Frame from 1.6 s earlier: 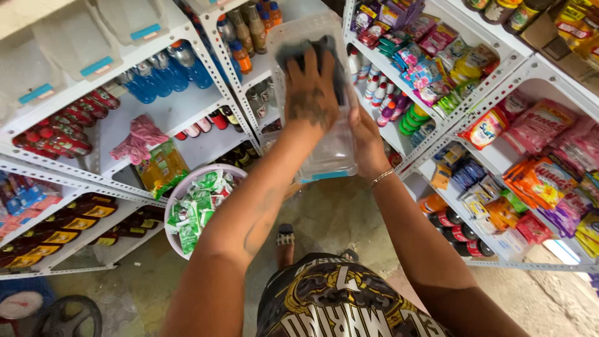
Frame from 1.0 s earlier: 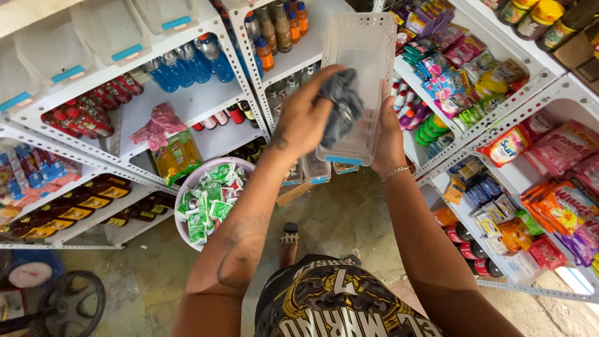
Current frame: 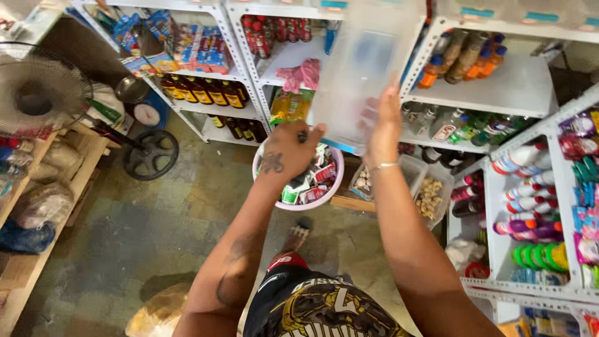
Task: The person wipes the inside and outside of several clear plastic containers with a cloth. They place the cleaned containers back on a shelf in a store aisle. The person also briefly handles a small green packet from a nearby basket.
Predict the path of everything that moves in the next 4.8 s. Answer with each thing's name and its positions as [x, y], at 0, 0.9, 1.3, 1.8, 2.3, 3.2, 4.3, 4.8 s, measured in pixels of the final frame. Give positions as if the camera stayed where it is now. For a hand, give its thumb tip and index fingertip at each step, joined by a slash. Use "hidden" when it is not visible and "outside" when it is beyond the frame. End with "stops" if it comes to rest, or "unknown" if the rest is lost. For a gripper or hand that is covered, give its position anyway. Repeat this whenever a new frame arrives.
clear plastic container with blue clip: [360, 75] [157, 27] outside outside outside hidden hidden hidden
clear plastic container with blue clip: [406, 178] [406, 178] [406, 178] [406, 178] [406, 178] [406, 178] [389, 178] [445, 207]
dark gray cloth: [304, 154] [150, 107] [120, 67] [150, 30] [228, 81] [379, 179] [433, 213] [463, 258]
left hand: [322, 129]/[307, 136] [138, 71]/[136, 80] [108, 30]/[112, 39] outside/[137, 3] [165, 15]/[167, 9] [377, 166]/[375, 155] [375, 198]/[374, 206] [398, 196]/[399, 182]
right hand: [394, 91]/[396, 79] [182, 26]/[194, 20] [144, 6]/[176, 7] [184, 30]/[200, 28] [214, 49]/[218, 50] [404, 172]/[409, 172] [446, 204]/[447, 205] [491, 256]/[492, 253]

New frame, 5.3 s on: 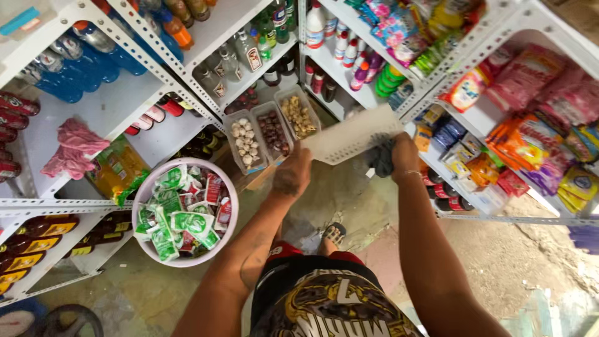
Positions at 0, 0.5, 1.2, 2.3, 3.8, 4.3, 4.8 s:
clear plastic container with blue clip: [352, 135] [319, 91] [313, 124] [340, 67] [318, 99] [327, 85] [338, 104]
dark gray cloth: [381, 157] [377, 145] [341, 166] [335, 158] [341, 71] [346, 52] [358, 69]
left hand: [300, 156]/[299, 145] [295, 138]/[292, 148] [285, 131]/[284, 152] [318, 159]/[311, 139] [338, 89]/[335, 66] [343, 75]/[355, 27] [349, 87]/[359, 23]
right hand: [398, 137]/[391, 136] [390, 130]/[384, 132] [346, 119]/[327, 123] [356, 123]/[335, 117] [354, 110]/[346, 78] [356, 98]/[359, 61] [393, 88]/[351, 64]

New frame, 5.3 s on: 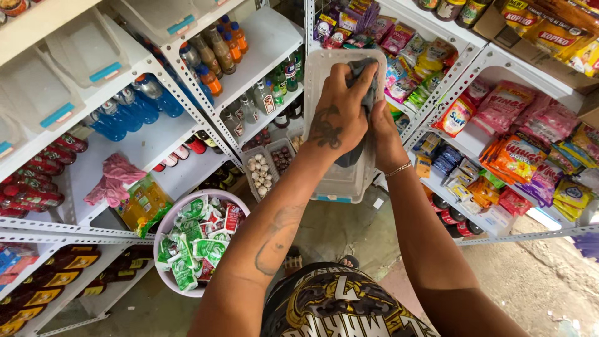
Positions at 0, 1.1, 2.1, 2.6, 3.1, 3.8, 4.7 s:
clear plastic container with blue clip: [342, 125] [351, 118] [357, 119] [366, 106] [373, 103] [364, 95] [397, 77]
dark gray cloth: [363, 98] [377, 96] [363, 130] [361, 145] [365, 161] [368, 143] [390, 109]
left hand: [359, 101]/[373, 64] [374, 102]/[380, 71] [358, 92]/[355, 70] [352, 120]/[351, 110] [354, 141]/[363, 127] [359, 147]/[371, 125] [373, 133]/[394, 100]
right hand: [383, 101]/[360, 87] [392, 103]/[378, 85] [392, 97]/[384, 79] [393, 92]/[393, 71] [401, 89]/[390, 78] [402, 96]/[395, 66] [433, 90]/[446, 52]

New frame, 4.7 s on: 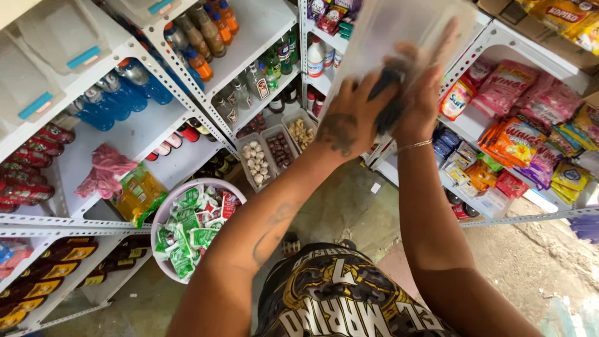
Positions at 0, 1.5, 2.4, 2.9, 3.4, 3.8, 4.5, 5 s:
clear plastic container with blue clip: [398, 61] [388, 58] [370, 58] [388, 59] [411, 60] [417, 65] [421, 70] [409, 74]
dark gray cloth: [389, 95] [361, 126] [335, 117] [340, 148] [367, 103] [359, 118] [368, 126] [341, 177]
left hand: [372, 122]/[394, 86] [354, 135]/[355, 128] [344, 133]/[341, 101] [341, 131]/[341, 101] [353, 124]/[368, 94] [365, 135]/[366, 123] [362, 142]/[375, 112] [359, 141]/[360, 141]
right hand: [436, 75]/[451, 32] [414, 73]/[420, 39] [393, 85]/[424, 34] [422, 83]/[420, 38] [454, 86]/[432, 38] [462, 88]/[454, 35] [465, 89]/[459, 36] [452, 98]/[461, 43]

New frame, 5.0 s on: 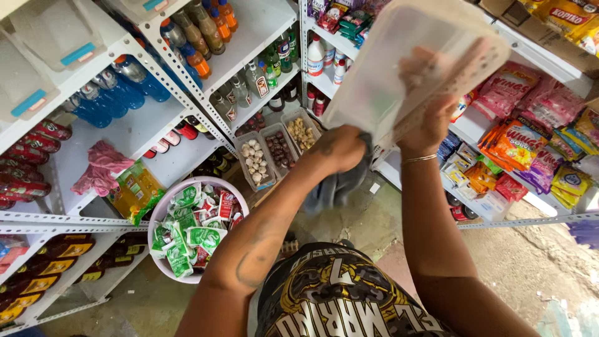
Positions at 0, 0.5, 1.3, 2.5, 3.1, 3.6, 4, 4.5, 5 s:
clear plastic container with blue clip: [412, 75] [444, 53] [370, 79] [358, 86] [343, 107] [388, 81] [372, 86] [405, 75] [382, 89]
dark gray cloth: [342, 178] [384, 90] [375, 94] [340, 163] [348, 152] [358, 179] [344, 128] [353, 171] [360, 147]
left hand: [360, 142]/[361, 142] [372, 112]/[375, 84] [361, 115]/[382, 88] [324, 149]/[323, 145] [346, 158]/[356, 138] [349, 164]/[349, 159] [348, 152]/[345, 134] [344, 162]/[347, 149] [355, 157]/[359, 147]
right hand: [455, 100]/[465, 45] [473, 79]/[456, 44] [410, 75]/[402, 59] [389, 70]/[386, 54] [382, 82]/[374, 72] [419, 98]/[427, 51] [410, 107]/[402, 61] [447, 89]/[428, 46] [422, 98]/[403, 71]

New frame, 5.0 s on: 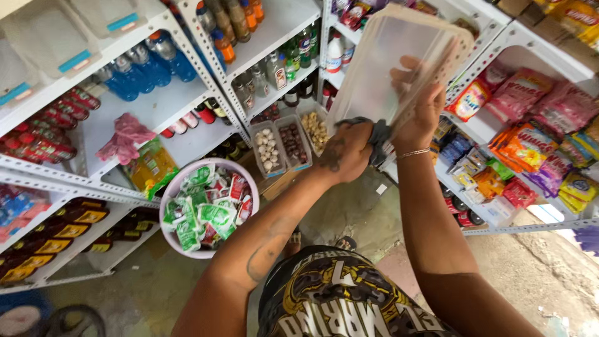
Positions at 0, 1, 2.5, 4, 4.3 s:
clear plastic container with blue clip: [398, 80] [340, 113] [339, 135] [361, 93] [354, 106]
dark gray cloth: [373, 136] [354, 72] [347, 92] [358, 149] [344, 93]
left hand: [367, 145]/[371, 135] [361, 107]/[361, 78] [347, 101]/[340, 66] [351, 146]/[364, 125] [338, 134]/[341, 121]
right hand: [436, 88]/[419, 64] [388, 95]/[377, 74] [381, 108]/[364, 89] [387, 86]/[387, 70] [385, 80]/[384, 67]

